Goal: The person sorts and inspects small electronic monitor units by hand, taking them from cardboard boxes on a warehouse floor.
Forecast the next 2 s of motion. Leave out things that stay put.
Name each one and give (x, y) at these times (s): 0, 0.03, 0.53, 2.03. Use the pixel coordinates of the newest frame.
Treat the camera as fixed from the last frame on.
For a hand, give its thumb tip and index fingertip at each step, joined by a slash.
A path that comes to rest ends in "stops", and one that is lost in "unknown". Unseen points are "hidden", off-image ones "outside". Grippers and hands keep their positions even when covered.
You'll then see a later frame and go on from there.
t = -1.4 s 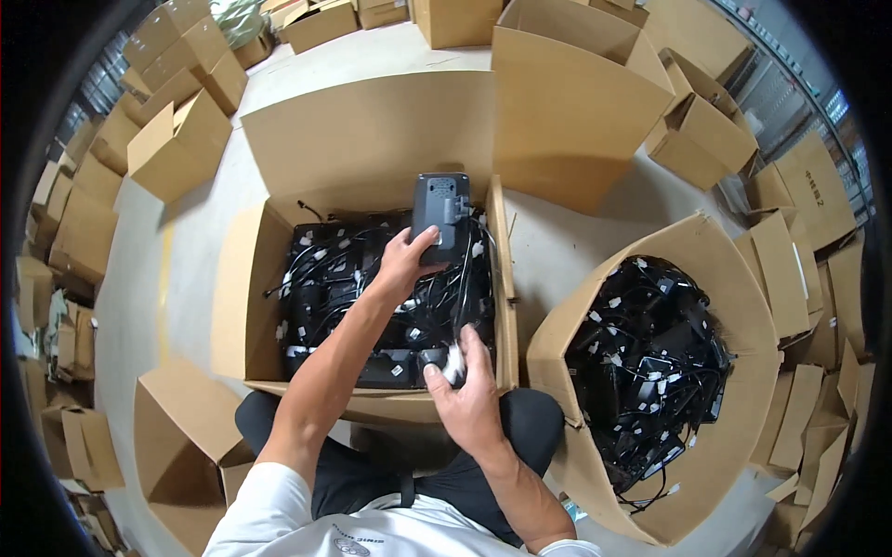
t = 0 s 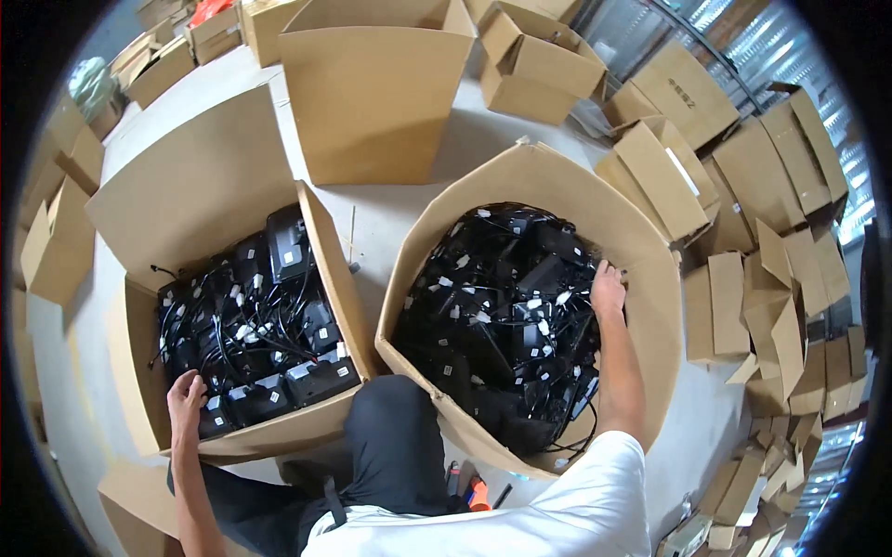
black monitor unit with cable: (585, 280) (593, 283) (635, 252) (236, 435)
left hand: (195, 376)/(196, 370) (198, 376)/(199, 370) (258, 340)/(262, 328) (240, 463)/(198, 405)
right hand: (596, 277)/(601, 259) (601, 279)/(606, 263) (667, 267)/(662, 262) (238, 444)/(236, 355)

